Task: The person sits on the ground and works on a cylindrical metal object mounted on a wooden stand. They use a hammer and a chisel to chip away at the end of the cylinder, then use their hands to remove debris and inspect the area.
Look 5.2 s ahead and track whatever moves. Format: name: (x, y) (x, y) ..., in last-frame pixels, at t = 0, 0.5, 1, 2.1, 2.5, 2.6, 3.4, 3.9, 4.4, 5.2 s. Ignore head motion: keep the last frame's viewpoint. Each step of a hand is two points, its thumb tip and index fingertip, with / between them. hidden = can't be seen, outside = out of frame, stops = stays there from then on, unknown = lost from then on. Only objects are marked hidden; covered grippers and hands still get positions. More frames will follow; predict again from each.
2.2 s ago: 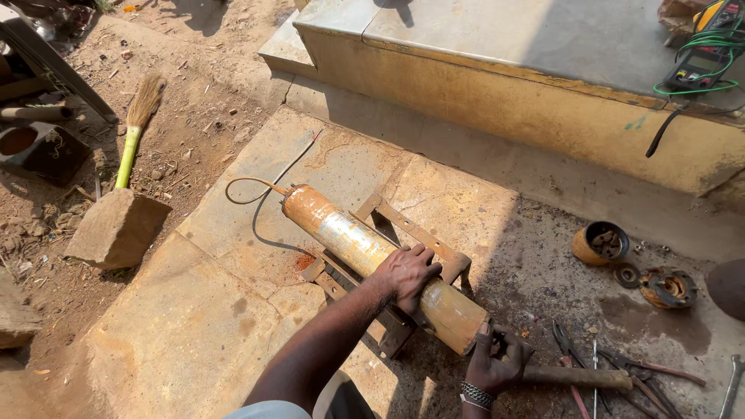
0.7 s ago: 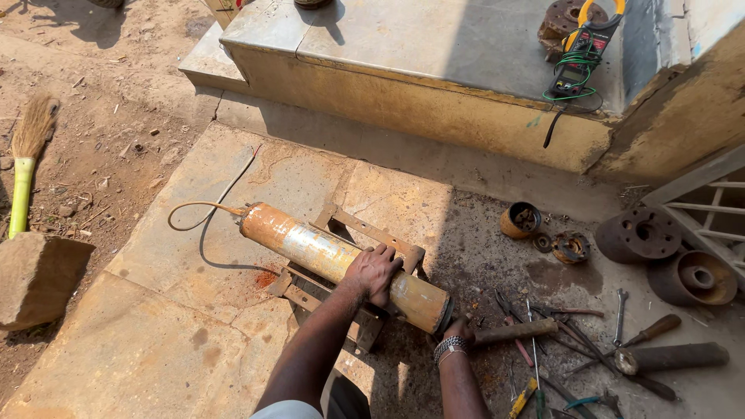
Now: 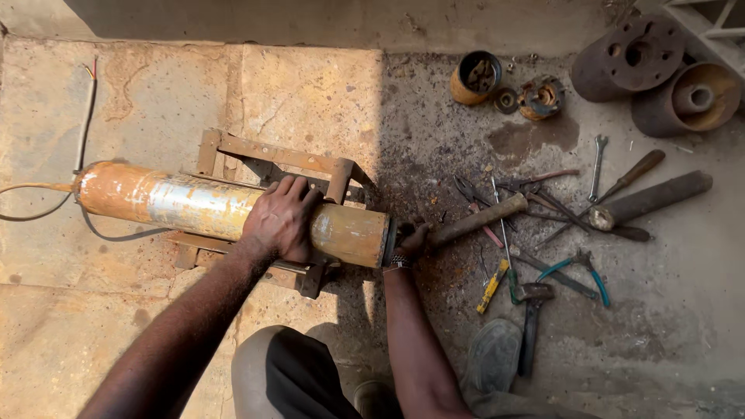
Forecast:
rusty orange and silver metal cylinder: (233, 214) (244, 203) (248, 202) (230, 211) (227, 212) (232, 205) (238, 197) (243, 200) (246, 200) (244, 209)
left hand: (305, 220)/(315, 191) (319, 246)/(320, 191) (324, 254)/(322, 188) (309, 209)/(318, 186) (311, 214)/(319, 185) (311, 204)/(319, 184) (315, 226)/(321, 180) (311, 235)/(319, 181) (332, 243)/(319, 184) (339, 224)/(311, 185)
right hand: (433, 221)/(417, 216) (431, 200)/(420, 187) (438, 182)/(424, 169) (387, 165)/(383, 177) (419, 215)/(428, 200) (432, 228)/(441, 222) (341, 255)/(349, 185) (442, 151)/(421, 134) (400, 274)/(389, 231) (404, 212)/(391, 190)

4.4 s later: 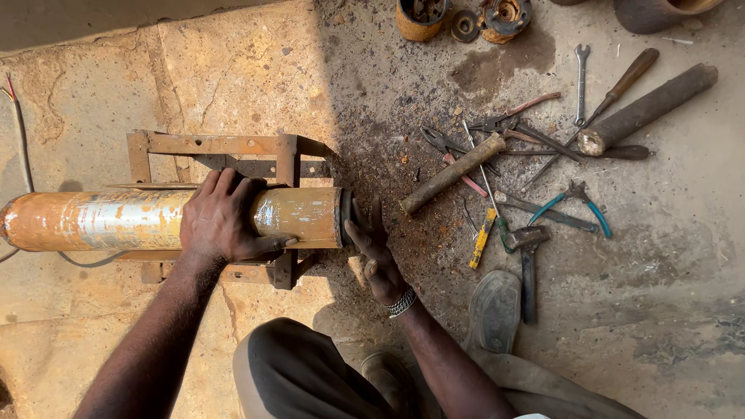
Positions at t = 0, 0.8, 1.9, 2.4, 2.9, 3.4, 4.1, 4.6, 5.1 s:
rusty orange and silver metal cylinder: (175, 220) (178, 230) (192, 238) (191, 236) (187, 241) (177, 221) (187, 221) (189, 222) (206, 216)
thin L-shaped hex key: (365, 179) (364, 178) (373, 216) (369, 207) (365, 197) (377, 202) (377, 218) (376, 229) (367, 190)
left hand: (288, 244)/(258, 182) (289, 222)/(251, 184) (286, 210)/(250, 198) (284, 211)/(249, 199) (283, 214)/(246, 197) (298, 204)/(260, 185) (291, 203)/(260, 185) stops
right hand: (365, 263)/(346, 217) (367, 189)/(348, 168) (377, 221)/(373, 224) (386, 212)/(374, 181) (385, 197)/(368, 161) (402, 186)/(388, 157) (391, 229)/(363, 221) (390, 225)/(380, 236) (390, 169)/(378, 165)

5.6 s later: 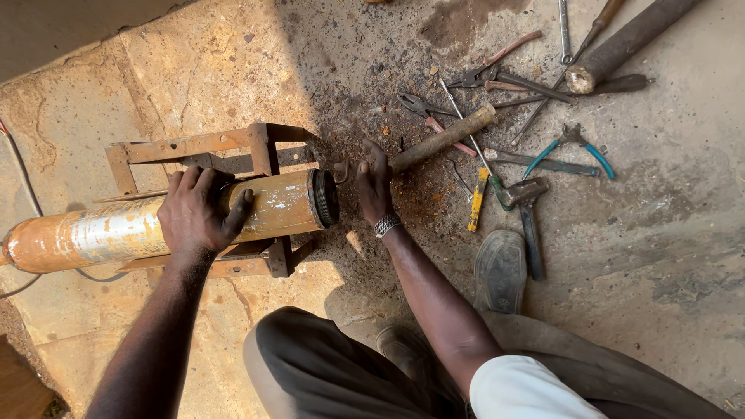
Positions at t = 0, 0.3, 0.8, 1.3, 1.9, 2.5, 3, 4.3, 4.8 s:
rusty orange and silver metal cylinder: (169, 223) (172, 223) (174, 226) (175, 224) (177, 225) (186, 220) (192, 221) (194, 231) (201, 230)
thin L-shaped hex key: (346, 172) (350, 198) (350, 195) (343, 167) (349, 199) (349, 194) (346, 188) hidden (349, 205)
left hand: (252, 194)/(226, 183) (251, 194)/(226, 183) (252, 197)/(228, 185) (250, 197)/(228, 185) (250, 195)/(226, 184) (250, 194)/(229, 181) (250, 191)/(228, 183) (318, 243)/(307, 175) (296, 239)/(268, 176)
right hand: (358, 160)/(366, 135) (373, 218)/(360, 190) (368, 178)/(374, 149) (368, 174)/(369, 139) (367, 202)/(348, 195) (344, 206)/(352, 192) (358, 193)/(356, 188) (370, 172)/(312, 166) (354, 202)/(353, 195)

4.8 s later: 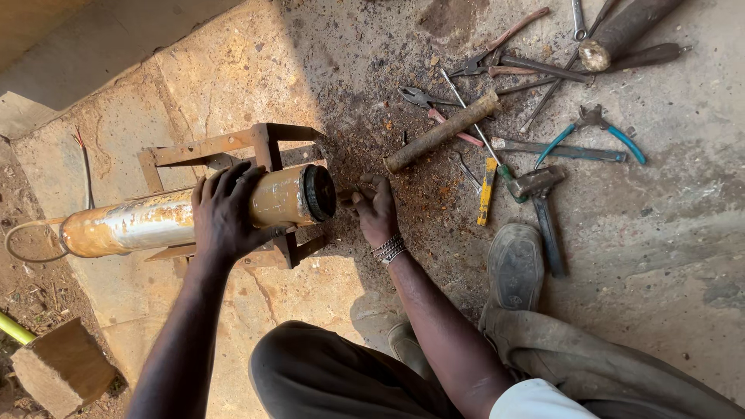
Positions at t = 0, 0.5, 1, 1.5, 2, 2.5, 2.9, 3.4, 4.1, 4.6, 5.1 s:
rusty orange and silver metal cylinder: (198, 214) (195, 206) (188, 207) (184, 209) (179, 210) (175, 209) (173, 209) (166, 204) (219, 219) (187, 229) (199, 220)
thin L-shaped hex key: (353, 196) (351, 188) (351, 191) (353, 211) (355, 207) (348, 196) (350, 194) hidden hidden hidden hidden
left hand: (292, 227)/(263, 163) (282, 222)/(269, 163) (285, 223)/(268, 164) (285, 227)/(266, 165) (286, 229)/(266, 164) (283, 225)/(265, 163) (285, 227)/(266, 166) (285, 217)/(236, 147) (289, 231)/(254, 170) (277, 233)/(230, 181) (284, 226)/(240, 171)
right hand: (357, 193)/(357, 185) (348, 183)/(349, 182) (345, 183)/(347, 182) (348, 182)/(350, 187) (351, 183)/(351, 184) (350, 185)/(351, 187) (354, 188)/(353, 187) (351, 173)/(350, 174) (367, 190)/(378, 177) (365, 177)/(373, 162) (345, 150)/(351, 136)

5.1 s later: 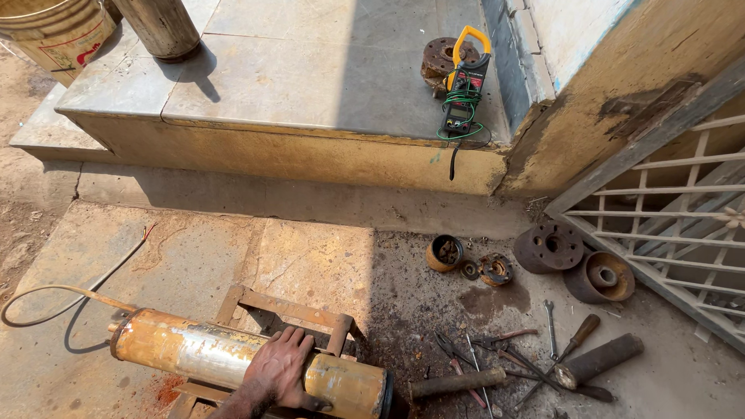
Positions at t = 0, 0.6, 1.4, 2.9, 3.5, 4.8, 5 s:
rusty orange and silver metal cylinder: (249, 364) (248, 363) (241, 357) (265, 356) stops
thin L-shaped hex key: hidden hidden hidden (400, 379) (396, 401) outside (389, 407)
left hand: (328, 410)/(304, 340) (314, 406)/(294, 340) (304, 407)/(296, 333) (298, 410)/(299, 336) (296, 411)/(299, 339) (302, 417)/(302, 346) outside/(300, 346)
right hand: (365, 362)/(369, 352) (406, 384)/(391, 362) outside/(369, 358) (421, 377)/(424, 360) (413, 394)/(409, 371) outside (410, 414)/(410, 388)

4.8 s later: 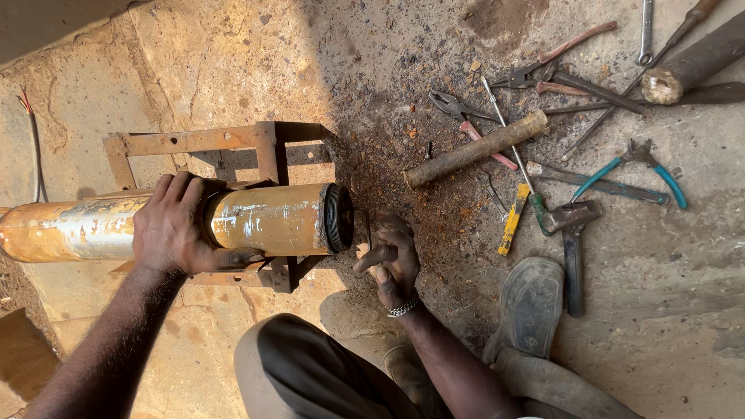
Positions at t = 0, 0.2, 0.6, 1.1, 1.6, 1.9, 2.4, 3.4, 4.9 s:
rusty orange and silver metal cylinder: (172, 225) (169, 225) (171, 235) (171, 228) (172, 229) (172, 227) (142, 246) (187, 224) (144, 211)
thin L-shaped hex key: (368, 226) (366, 204) (360, 228) (359, 210) (363, 185) (369, 194) (365, 199) hidden (355, 111)
rusty brown frame stand: (205, 207) (205, 207) (205, 207) (205, 207) (205, 207) (205, 207) (205, 207) (254, 189) (186, 200)
left hand: (254, 257)/(218, 186) (254, 261)/(215, 187) (250, 260)/(212, 186) (250, 258)/(212, 188) (252, 254)/(214, 182) (259, 251)/(218, 181) (267, 246)/(210, 179) (255, 231)/(269, 229) (228, 141)/(222, 138)
right hand: (388, 269)/(384, 225) (390, 206)/(396, 168) (374, 263)/(384, 210) (376, 198)/(385, 160) (391, 176)/(388, 137) (394, 245)/(408, 209) (371, 202)/(365, 204) (340, 189)/(345, 154) (378, 112)/(368, 61)

